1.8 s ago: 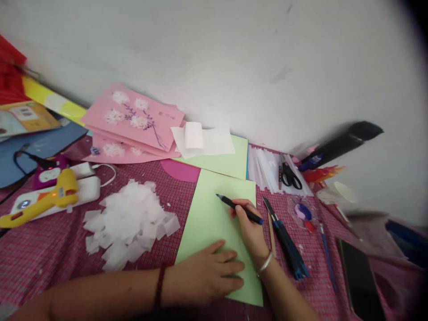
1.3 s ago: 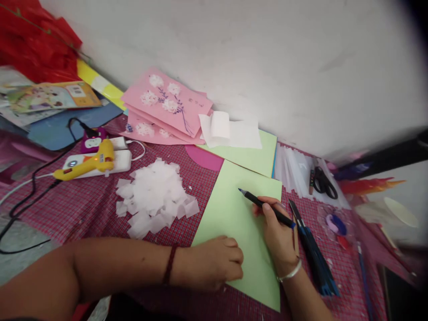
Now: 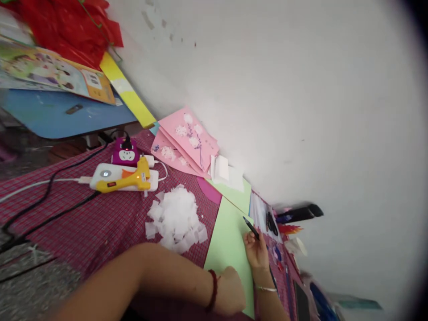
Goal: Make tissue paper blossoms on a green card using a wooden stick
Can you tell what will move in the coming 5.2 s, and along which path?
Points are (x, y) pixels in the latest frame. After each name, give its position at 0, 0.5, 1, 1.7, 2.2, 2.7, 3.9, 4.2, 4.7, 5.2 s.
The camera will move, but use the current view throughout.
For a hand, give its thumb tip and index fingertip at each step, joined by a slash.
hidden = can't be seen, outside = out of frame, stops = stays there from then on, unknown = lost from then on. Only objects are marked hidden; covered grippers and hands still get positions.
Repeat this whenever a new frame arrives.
black brush marker with blue end: (252, 228) (254, 228) (279, 233) (265, 237) (262, 234) (261, 240) (247, 233) (246, 233) (266, 264) (266, 263)
left hand: (229, 303)/(227, 305) (233, 305)/(230, 307) (223, 292)/(237, 286) (213, 280)/(216, 284) (210, 289)/(211, 291) (218, 292)/(219, 293) (219, 296)/(221, 292) (220, 295)/(221, 293) (218, 285)/(221, 293) (215, 286)/(217, 293)
right hand: (261, 233)/(255, 230) (262, 234)/(258, 231) (279, 231)/(275, 230) (263, 231)/(261, 232) (260, 231)/(258, 231) (262, 236)/(255, 234) (245, 232)/(243, 229) (244, 232)/(243, 230) (263, 259)/(261, 256) (262, 257)/(260, 255)

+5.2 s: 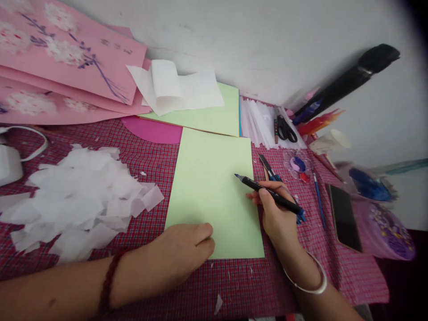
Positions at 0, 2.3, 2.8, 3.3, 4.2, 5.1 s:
black brush marker with blue end: (269, 193) (267, 185) (270, 185) (274, 185) (265, 186) (269, 190)
left hand: (195, 248)/(199, 255) (197, 232)/(198, 239) (185, 219)/(191, 218) (169, 206)/(180, 201) (175, 238)/(197, 227) (180, 246)/(206, 241)

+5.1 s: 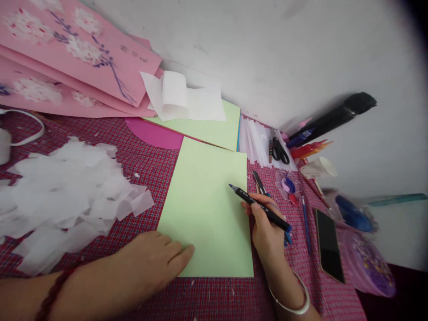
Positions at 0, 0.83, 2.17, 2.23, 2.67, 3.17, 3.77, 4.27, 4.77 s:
black brush marker with blue end: (259, 207) (255, 202) (257, 202) (257, 202) (258, 206) (258, 207) (253, 236) (234, 235) (238, 233)
right hand: (253, 203)/(251, 197) (251, 200)/(248, 195) (252, 199)/(250, 193) (252, 199)/(250, 194) (253, 202)/(250, 198) (252, 204)/(249, 200) (245, 229)/(239, 221) (228, 234)/(223, 228) (232, 231)/(228, 225)

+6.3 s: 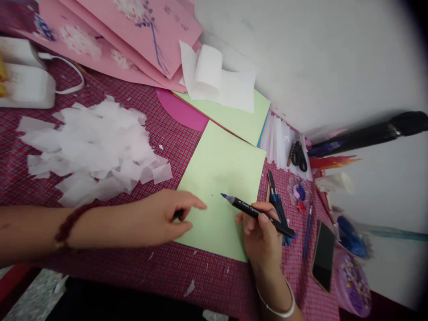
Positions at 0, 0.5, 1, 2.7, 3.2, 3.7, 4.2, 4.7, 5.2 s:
black brush marker with blue end: (257, 214) (256, 211) (265, 216) (217, 296) (278, 203) (259, 173) (260, 197) (261, 203) (259, 186)
black marker cap: (179, 214) (185, 178) (194, 191) hidden (254, 179) (246, 162) (245, 182) (244, 183) (245, 170)
left hand: (185, 217)/(201, 210) (191, 190)/(202, 166) (196, 201)/(195, 199) unknown
right hand: (261, 213)/(255, 208) (265, 212)/(256, 208) (268, 216)/(264, 211) outside/(175, 297) (279, 212)/(278, 199) (259, 179)/(259, 170) (260, 199)/(260, 190) (263, 211)/(264, 201) (259, 191)/(260, 182)

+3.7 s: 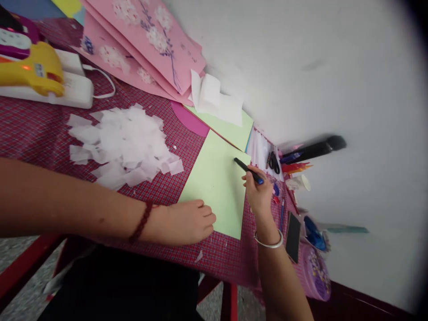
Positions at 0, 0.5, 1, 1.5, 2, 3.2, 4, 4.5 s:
black brush marker with blue end: (249, 170) (250, 188) (252, 191) (250, 179) (247, 193) (246, 181) (237, 203) (230, 215)
black marker cap: (239, 162) (239, 177) (239, 177) (239, 168) (235, 179) (236, 171) (226, 186) (215, 195)
left hand: (203, 229)/(202, 229) (207, 254)/(212, 243) (209, 254)/(213, 242) (207, 254)/(212, 244) (206, 257)/(211, 245) (207, 257)/(212, 244) stops
right hand: (249, 174)/(249, 169) (250, 188)/(250, 183) (253, 195)/(253, 190) (250, 183)/(250, 177) (247, 197)/(246, 192) (247, 185)/(247, 181) (235, 211)/(238, 202) (231, 224)/(232, 214)

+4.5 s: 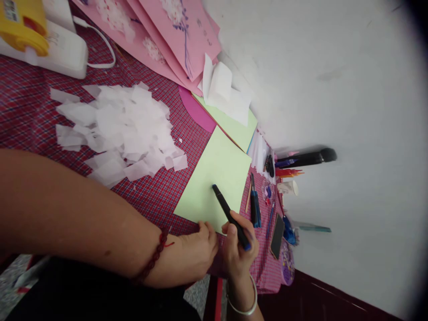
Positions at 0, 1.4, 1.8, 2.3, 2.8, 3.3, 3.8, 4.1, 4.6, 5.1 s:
black brush marker with blue end: (231, 217) (248, 210) (252, 190) (277, 177) (261, 169) (275, 186) (256, 192) (251, 196) (290, 195) (257, 215)
black marker cap: (218, 194) (229, 191) (236, 175) (257, 162) (251, 153) (251, 177) (236, 187) (232, 196) (274, 174) (236, 203)
left hand: (206, 258)/(212, 242) (207, 258)/(210, 244) (210, 258)/(214, 244) (208, 266)/(212, 241) (204, 269)/(206, 247) (209, 265)/(207, 246) (215, 244)/(214, 236) (211, 241)/(214, 235) (211, 238)/(212, 240) (188, 284)/(214, 255)
right hand: (233, 226)/(234, 215) (253, 218)/(251, 208) (260, 197)/(260, 192) (284, 182)/(280, 177) (262, 172)/(257, 167) (290, 186)/(274, 185) (271, 191)/(260, 191) (262, 191)/(251, 193) (294, 204)/(294, 193) (261, 217)/(258, 211)

